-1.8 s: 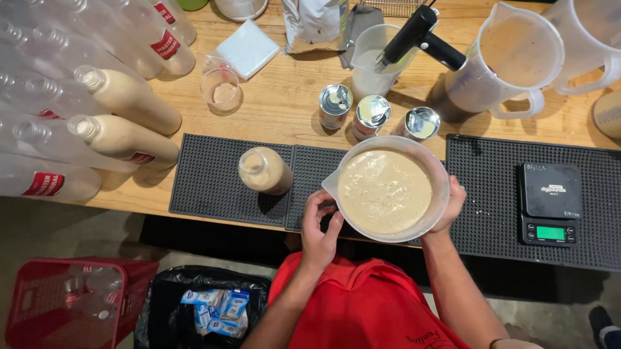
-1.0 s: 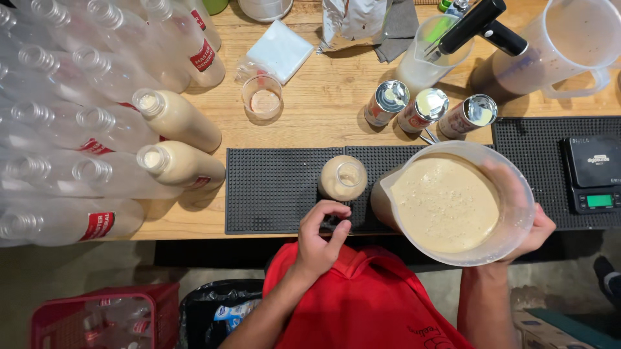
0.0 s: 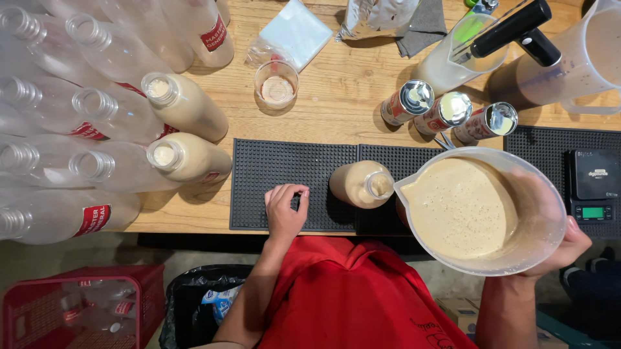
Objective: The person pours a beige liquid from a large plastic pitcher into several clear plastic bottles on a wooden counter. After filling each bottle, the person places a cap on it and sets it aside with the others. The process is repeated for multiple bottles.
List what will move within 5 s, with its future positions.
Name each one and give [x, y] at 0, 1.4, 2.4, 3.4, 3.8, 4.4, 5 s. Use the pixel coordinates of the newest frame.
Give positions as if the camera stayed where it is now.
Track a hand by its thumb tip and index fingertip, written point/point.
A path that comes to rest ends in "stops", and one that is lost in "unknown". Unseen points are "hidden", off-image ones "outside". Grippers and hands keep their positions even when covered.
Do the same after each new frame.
large plastic pitcher of beige liquid: [477, 210] [508, 218] [505, 218] [504, 214] [502, 213] [497, 212] [481, 209]
right hand: [570, 226]/[550, 232] [610, 233]/[577, 224] [609, 236]/[574, 221] [604, 232]/[574, 219] [602, 231]/[567, 216] [595, 229]/[557, 192] [584, 226]/[552, 222]

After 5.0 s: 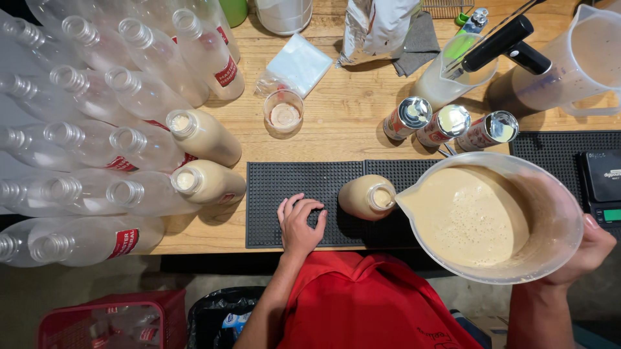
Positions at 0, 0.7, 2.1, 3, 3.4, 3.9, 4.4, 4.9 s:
large plastic pitcher of beige liquid: [491, 217] [467, 195] [450, 188] stops
clear plastic bottle with red label: [367, 197] [375, 198] [227, 103] [205, 83] [204, 89] stops
clear plastic bottle with red label: [213, 59] [213, 59] [213, 59] [213, 59] [213, 59] [213, 59] [220, 34] [280, 98]
left hand: [324, 217]/[323, 214] [394, 217]/[384, 185] [242, 99]/[214, 70] [202, 80]/[189, 55] [201, 88]/[187, 66] [194, 53]/[176, 28] [200, 22]/outside [256, 105]/[251, 50]
right hand: [588, 227]/[557, 225] [543, 211]/[520, 200] [402, 235]/[397, 235] [214, 113]/[226, 68] [212, 116]/[218, 73] [216, 60]/[219, 39] [206, 31]/outside [272, 101]/[282, 56]

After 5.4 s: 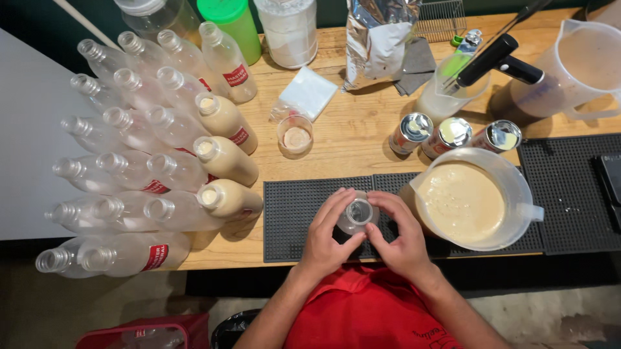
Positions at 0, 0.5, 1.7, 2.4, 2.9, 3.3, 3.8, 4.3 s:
large plastic pitcher of beige liquid: [468, 199] [468, 199] [482, 205] [475, 211] [476, 211] [476, 209] [483, 210] [485, 208]
left hand: [368, 238]/[357, 200] [385, 238]/[356, 199] [329, 229]/[326, 224] stops
right hand: [369, 227]/[371, 205] [508, 250]/[503, 242] [567, 206]/[547, 213] [540, 215]/[527, 213] [555, 205]/[513, 171] [556, 202]/[517, 169] [563, 205]/[520, 167] [569, 204]/[524, 167]

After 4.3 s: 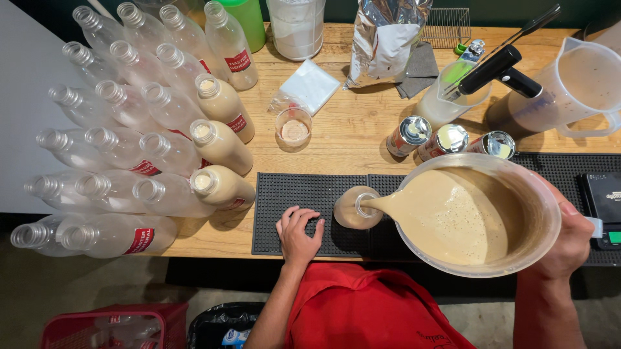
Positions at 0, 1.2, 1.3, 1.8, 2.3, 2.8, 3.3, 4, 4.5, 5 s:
right hand: [561, 213]/[519, 175] [572, 212]/[526, 172] [572, 212]/[525, 171] [573, 210]/[526, 172] [573, 209]/[523, 170] [571, 212]/[524, 170] [573, 210]/[525, 167] [575, 210]/[524, 167] [571, 206]/[522, 168] [577, 208]/[525, 166]

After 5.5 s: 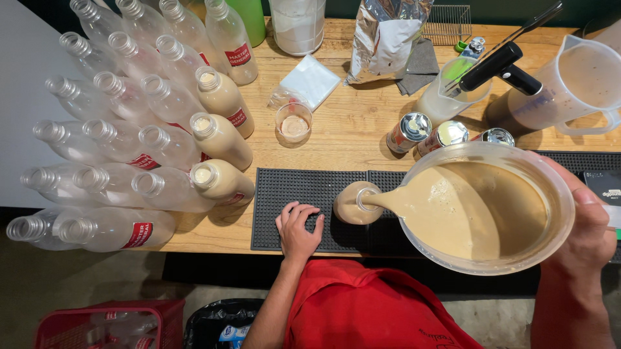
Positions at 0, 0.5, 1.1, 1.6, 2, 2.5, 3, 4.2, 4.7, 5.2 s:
right hand: [581, 202]/[531, 160] [579, 200]/[532, 160] [578, 197]/[529, 159] [581, 194]/[538, 161] [584, 193]/[544, 162] [575, 191]/[532, 158] [577, 188]/[538, 160] [573, 187]/[532, 158] stops

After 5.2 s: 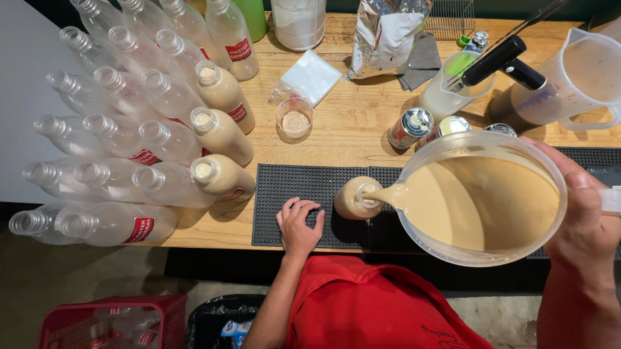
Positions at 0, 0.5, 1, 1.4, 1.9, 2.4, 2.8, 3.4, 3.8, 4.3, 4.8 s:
large plastic pitcher of beige liquid: [481, 199] [482, 198] [480, 197] [481, 198] [467, 201] [446, 191] stops
clear plastic bottle with red label: [359, 198] [359, 198] [359, 198] [359, 198] [359, 198] [362, 198] [363, 198] [366, 195] [361, 198] [326, 144] [267, 59]
left hand: [323, 218]/[320, 213] [323, 218]/[320, 213] [323, 218]/[320, 213] [323, 218]/[320, 213] [321, 211]/[318, 201] [363, 215]/[352, 189] [366, 215]/[353, 187] [369, 214]/[362, 184] [368, 210]/[365, 183] [329, 151]/[317, 119] [305, 155]/[304, 141]
right hand: [573, 179]/[536, 151] [577, 178]/[536, 150] [573, 179]/[533, 153] [576, 178]/[524, 149] [547, 200]/[530, 212] [513, 201]/[481, 170] [512, 219]/[490, 186] [377, 222]/[388, 192] [365, 206]/[372, 185] [325, 155]/[334, 121] [263, 53]/[275, 29]

